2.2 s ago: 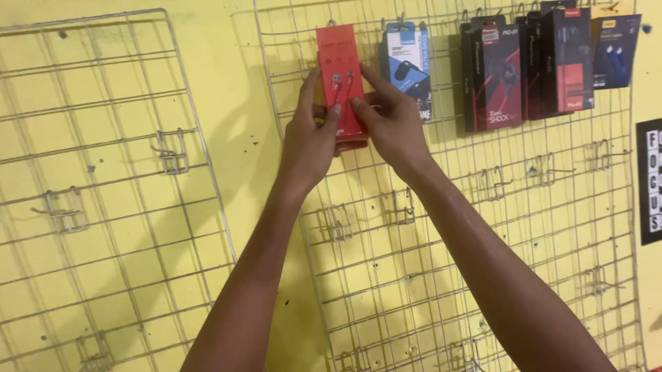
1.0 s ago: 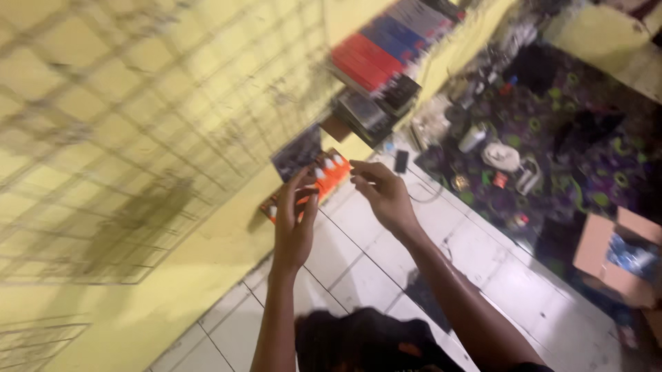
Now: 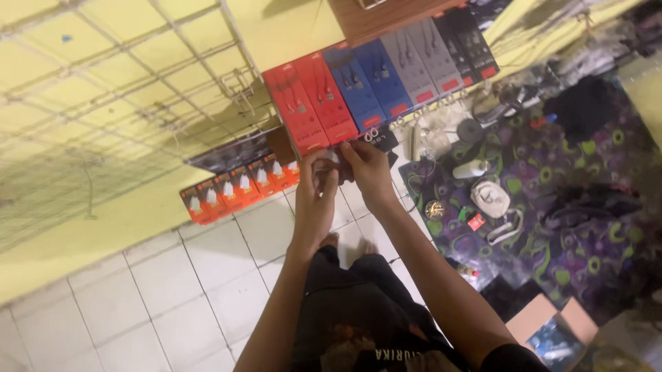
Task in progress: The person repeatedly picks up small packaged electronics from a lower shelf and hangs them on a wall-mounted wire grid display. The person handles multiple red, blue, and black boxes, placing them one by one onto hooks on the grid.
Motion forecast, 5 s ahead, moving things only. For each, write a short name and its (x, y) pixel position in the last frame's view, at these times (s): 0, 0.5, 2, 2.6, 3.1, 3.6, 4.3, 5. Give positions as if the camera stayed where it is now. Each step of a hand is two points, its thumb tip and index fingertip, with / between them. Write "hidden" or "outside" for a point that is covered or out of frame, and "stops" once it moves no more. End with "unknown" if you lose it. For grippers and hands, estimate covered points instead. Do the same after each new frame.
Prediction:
red cable box: (328, 98) (419, 174) outside outside hidden hidden hidden hidden
left hand: (334, 172)/(325, 151) (332, 176)/(345, 170) outside outside unknown
right hand: (346, 141)/(338, 150) (453, 176)/(452, 178) outside outside unknown

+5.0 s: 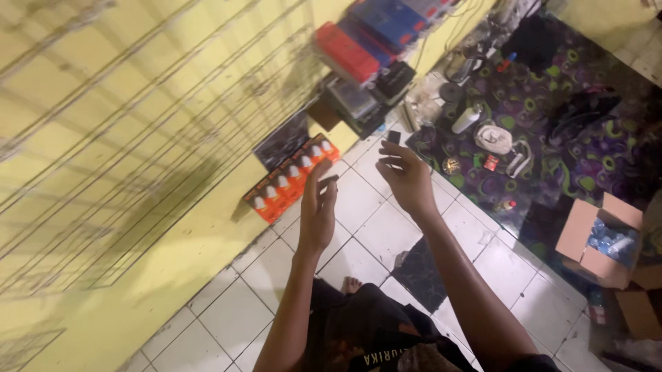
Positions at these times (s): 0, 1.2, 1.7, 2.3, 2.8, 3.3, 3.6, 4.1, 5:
red cable box: (346, 52) (401, 89) (352, 205) outside outside outside outside outside outside
left hand: (333, 185)/(328, 163) (394, 102)/(388, 92) (390, 211)/(369, 205) outside outside outside unknown
right hand: (379, 165)/(384, 144) (443, 32)/(415, 3) (386, 190)/(362, 177) outside outside outside unknown

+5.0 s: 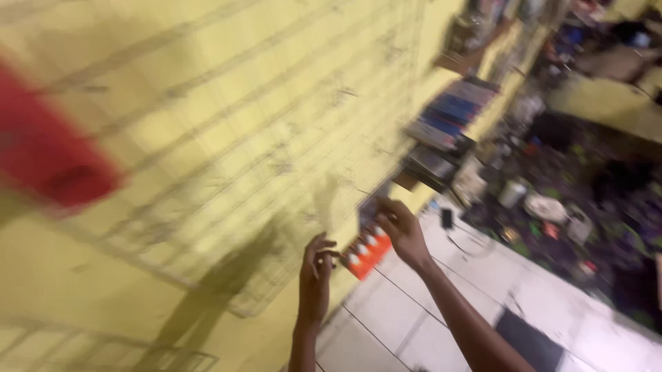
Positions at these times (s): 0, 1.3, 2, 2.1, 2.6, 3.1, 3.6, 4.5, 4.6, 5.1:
gray cable box: (485, 82) (485, 82) (537, 53) (552, 53) (546, 147) (529, 263) (387, 309) (166, 70) (172, 72) (168, 64)
left hand: (326, 254)/(326, 235) (501, 100)/(497, 97) (525, 110)/(516, 107) (524, 111)/(512, 107) (555, 180)/(535, 176) (561, 271)/(500, 283) (429, 309)/(359, 328) (226, 140)/(122, 72) (231, 137)/(128, 70) (213, 124)/(132, 68)
right hand: (380, 217)/(377, 199) (499, 98)/(503, 94) (546, 52)/(549, 48) (562, 50)/(564, 44) (529, 127)/(516, 124) (503, 255)/(475, 249) (357, 301)/(326, 295) (165, 62)/outside (163, 60)/outside (156, 55)/outside

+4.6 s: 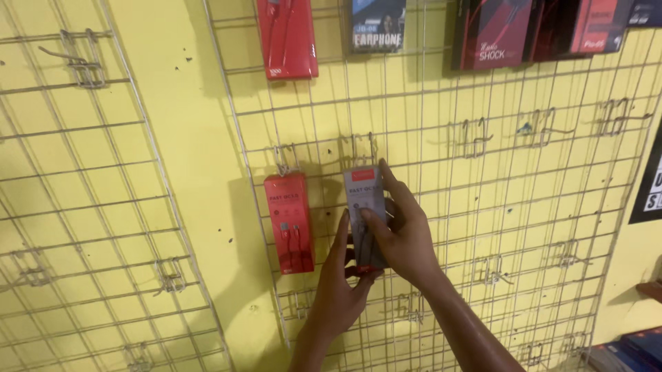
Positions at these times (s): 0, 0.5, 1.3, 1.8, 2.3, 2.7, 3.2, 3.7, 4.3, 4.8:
left hand: (380, 268)/(345, 210) (371, 254)/(346, 206) outside outside outside outside outside outside outside outside
right hand: (365, 212)/(383, 162) (362, 205)/(379, 161) outside outside outside outside outside outside outside outside

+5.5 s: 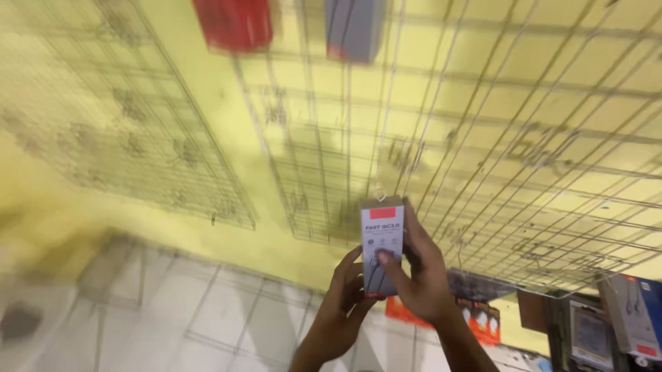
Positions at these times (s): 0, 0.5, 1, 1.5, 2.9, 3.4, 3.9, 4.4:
gray cable box: (383, 248) outside outside outside stops
left hand: (377, 305)/(360, 251) (303, 102)/(289, 25) (305, 82)/(296, 7) (358, 221)/(369, 178) outside outside outside outside
right hand: (384, 258)/(404, 203) (331, 15)/outside outside (402, 206)/(425, 170) outside outside outside outside

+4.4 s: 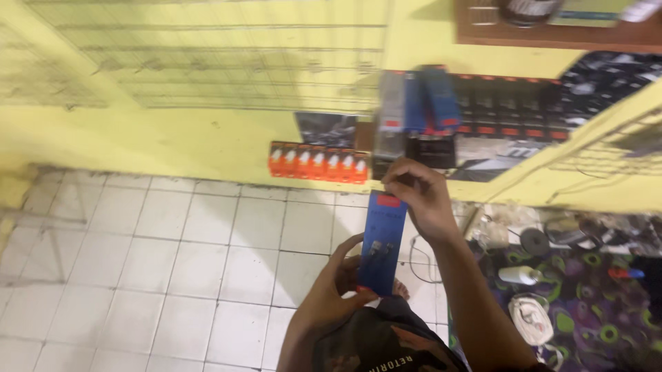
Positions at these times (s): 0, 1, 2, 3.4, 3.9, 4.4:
blue cable box: (382, 244) (113, 175) outside outside outside hidden
left hand: (375, 299)/(364, 239) (116, 211)/(83, 170) outside outside (226, 72)/(245, 53) (402, 133)/(411, 107)
right hand: (389, 185)/(388, 182) (74, 137)/(54, 123) outside outside (263, 79)/(279, 55) (429, 162)/(453, 153)

